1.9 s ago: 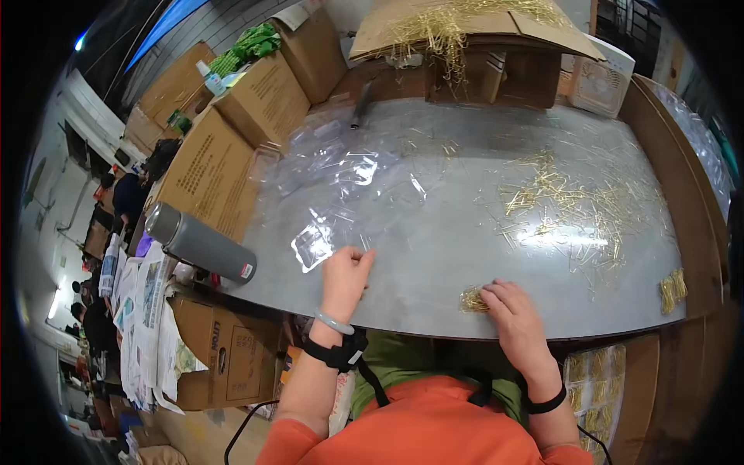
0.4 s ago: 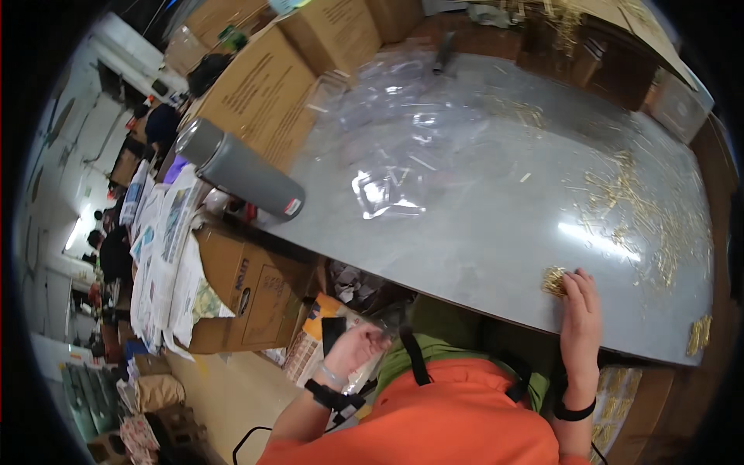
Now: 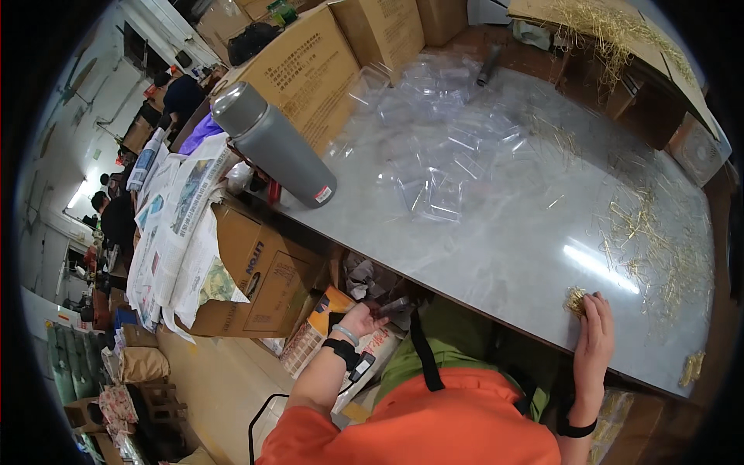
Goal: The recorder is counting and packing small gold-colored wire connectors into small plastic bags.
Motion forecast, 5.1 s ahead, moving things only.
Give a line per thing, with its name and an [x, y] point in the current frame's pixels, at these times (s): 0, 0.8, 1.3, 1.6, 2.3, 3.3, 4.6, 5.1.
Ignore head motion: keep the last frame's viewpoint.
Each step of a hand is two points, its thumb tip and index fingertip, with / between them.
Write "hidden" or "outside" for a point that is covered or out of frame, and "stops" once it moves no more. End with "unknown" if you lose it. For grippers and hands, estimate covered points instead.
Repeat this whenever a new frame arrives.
clear plastic blister tray: [395, 310] [534, 352] [593, 311] [601, 305] [621, 297] [619, 300] [610, 311] [586, 281]
bundle of gold wire connectors: [577, 301] [521, 345] [560, 308] [571, 304] [593, 301] [599, 302] [601, 310] [583, 280]
left hand: [373, 303]/[379, 302] [497, 355]/[489, 353] [532, 316]/[519, 314] [546, 318]/[555, 276] [546, 325]/[562, 288] [546, 322]/[555, 287] [539, 327]/[545, 295] [531, 293]/[526, 259]
right hand: [588, 319]/[588, 298] [522, 366]/[521, 342] [552, 321]/[553, 303] [559, 313]/[561, 295] [574, 322]/[579, 309] [566, 319]/[582, 302] [641, 316]/[665, 300] [614, 324]/[641, 306]

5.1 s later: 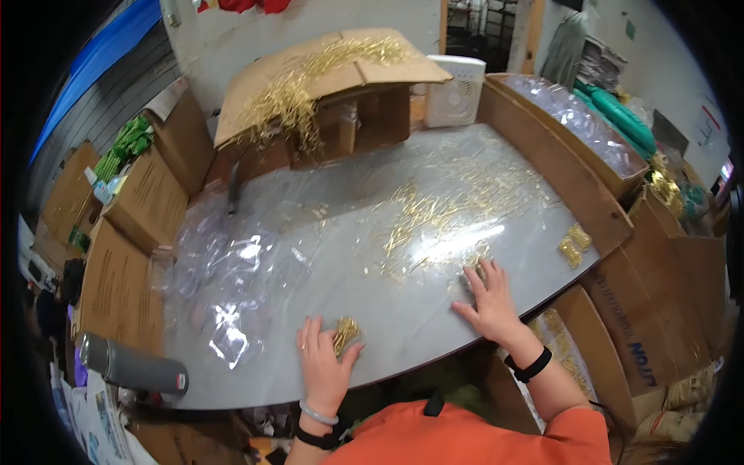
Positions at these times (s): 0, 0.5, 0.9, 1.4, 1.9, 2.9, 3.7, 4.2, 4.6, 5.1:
clear plastic blister tray: [345, 336] [328, 319] stops
bundle of gold wire connectors: [345, 336] [328, 319] stops
bundle of gold wire connectors: hidden [414, 287] [417, 293] [407, 317] [398, 331] [398, 332] [398, 336] [407, 336] [405, 339] [388, 350]
left hand: [360, 349]/[334, 331] [386, 370]/[379, 358] [394, 360]/[386, 342] [400, 359]/[368, 317] [402, 356]/[385, 316] [405, 352]/[379, 315] [403, 356]/[382, 313] [405, 356]/[392, 317] [402, 356]/[394, 320] [394, 366]/[374, 310]
right hand: [456, 304]/[469, 270] [412, 320]/[413, 300] [419, 324]/[416, 306] [434, 337]/[432, 315] [432, 317]/[430, 302] [423, 312]/[423, 295] [412, 337]/[403, 307] [428, 339]/[415, 319] [421, 351]/[411, 316] [402, 362]/[383, 325]

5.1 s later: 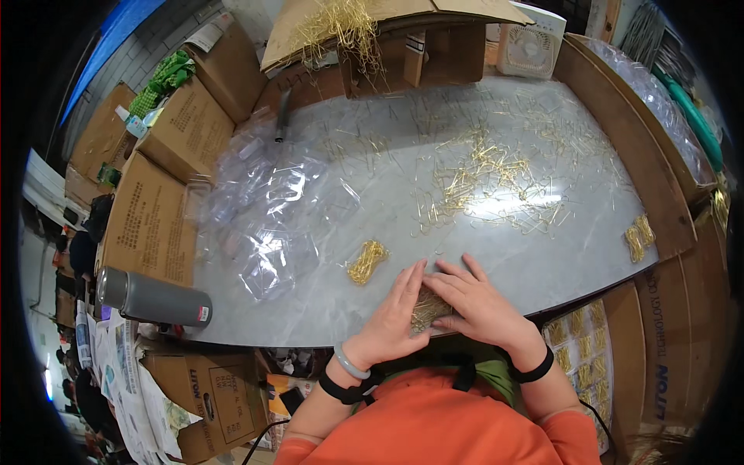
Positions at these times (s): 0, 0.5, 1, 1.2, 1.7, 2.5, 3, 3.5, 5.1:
bundle of gold wire connectors: [429, 307] [425, 303] [435, 297] [440, 301] [454, 297] [473, 296] [469, 300] hidden [436, 299]
left hand: [432, 326]/[423, 260] [414, 319]/[408, 287] [422, 309]/[419, 273] [429, 314]/[428, 280] [442, 318]/[441, 276] [452, 317]/[455, 274] [444, 316]/[450, 276] [445, 314]/[445, 273] [328, 331]/[298, 314]
right hand: [441, 323]/[429, 279] [438, 319]/[431, 280] [441, 315]/[438, 282] [447, 318]/[443, 286] [461, 308]/[459, 270] [479, 314]/[483, 274] [460, 318]/[469, 269] [459, 316]/[449, 289] [468, 302]/[454, 283]

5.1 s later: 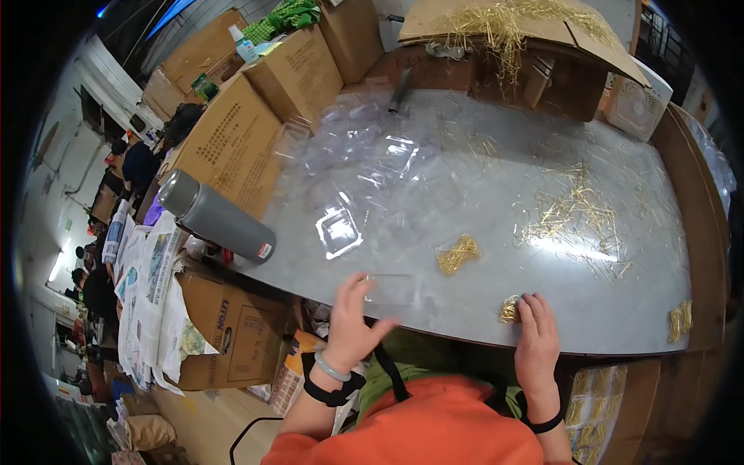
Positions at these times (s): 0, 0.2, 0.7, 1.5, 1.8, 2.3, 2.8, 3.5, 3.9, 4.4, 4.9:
bundle of gold wire connectors: [511, 310] [512, 309] [493, 313] [477, 320] [496, 318] [499, 316] [504, 313] [462, 274] stops
clear plastic blister tray: [389, 293] [395, 295] [457, 359] [487, 317] [494, 317] [497, 317] [502, 311] [459, 274] stops
left hand: [391, 308]/[369, 282] [371, 288]/[358, 285] [446, 351]/[437, 355] [467, 327]/[461, 319] [482, 337]/[481, 297] [480, 335]/[488, 301] [486, 337]/[496, 305] [461, 324]/[463, 294] [486, 331]/[496, 304] [492, 325]/[502, 295] [506, 328]/[509, 284]
right hand: [529, 324]/[525, 301] [527, 324]/[523, 301] [505, 327]/[503, 305] [487, 331]/[481, 313] [512, 324]/[508, 302] [503, 325]/[507, 304] [540, 243]/[545, 218] [517, 296]/[540, 261] [507, 317]/[519, 282] [523, 300]/[535, 279] [534, 311]/[529, 290]

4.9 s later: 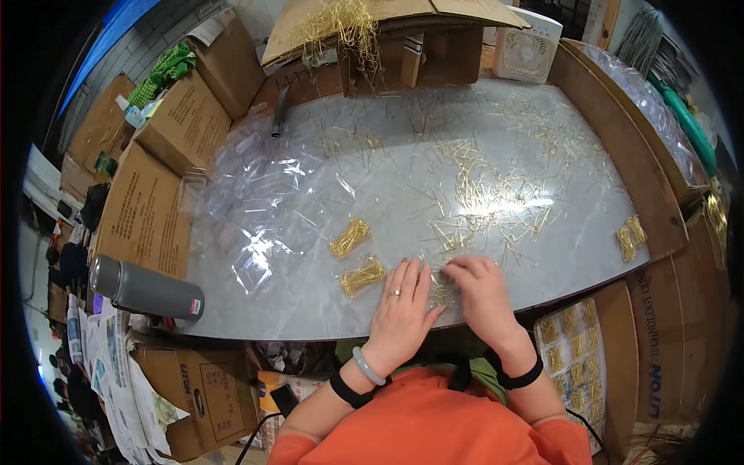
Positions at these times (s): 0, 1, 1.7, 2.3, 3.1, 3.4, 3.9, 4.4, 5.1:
left hand: [438, 308]/[425, 267] [441, 313]/[431, 268] [438, 315]/[440, 282] [437, 307]/[440, 277] [438, 312]/[446, 285] [438, 312]/[445, 285] [439, 310]/[444, 283] [438, 308]/[443, 275] [438, 311]/[440, 277]
right hand: [461, 284]/[447, 266] [458, 299]/[451, 282] [474, 292]/[466, 275] [465, 270]/[454, 248] [474, 261]/[468, 237] [474, 261]/[462, 242] [466, 268]/[461, 256] [486, 257]/[483, 233] [473, 278]/[474, 249]

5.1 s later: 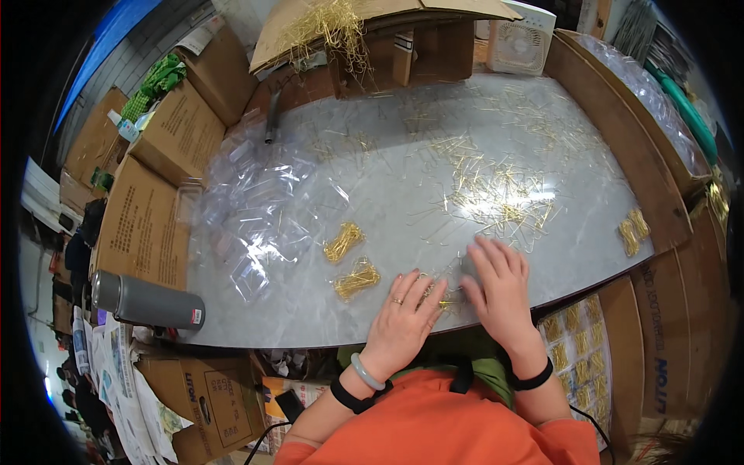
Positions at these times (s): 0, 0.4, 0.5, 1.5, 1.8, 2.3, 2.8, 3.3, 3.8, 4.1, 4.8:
bundle of gold wire connectors: [441, 299] [439, 300] [439, 298] [435, 302] [443, 293] [437, 293] [420, 293] [434, 296] [440, 295] [431, 299] [435, 291]
left hand: [439, 314]/[439, 279] [437, 316]/[434, 275] [438, 315]/[435, 277] [435, 320]/[430, 281] [442, 314]/[432, 267] [437, 325]/[423, 269] [419, 314]/[411, 276] [437, 317]/[423, 279] [437, 318]/[430, 274] [432, 324]/[420, 278] [425, 306]/[426, 276]
right hand: [473, 280]/[473, 250] [466, 288]/[454, 264] [474, 273]/[467, 246] [456, 314]/[447, 277] [456, 298]/[459, 259] [449, 313]/[446, 279] [448, 314]/[435, 295] [455, 304]/[448, 281] [456, 310]/[442, 267] [444, 314]/[434, 269] [450, 311]/[441, 276]

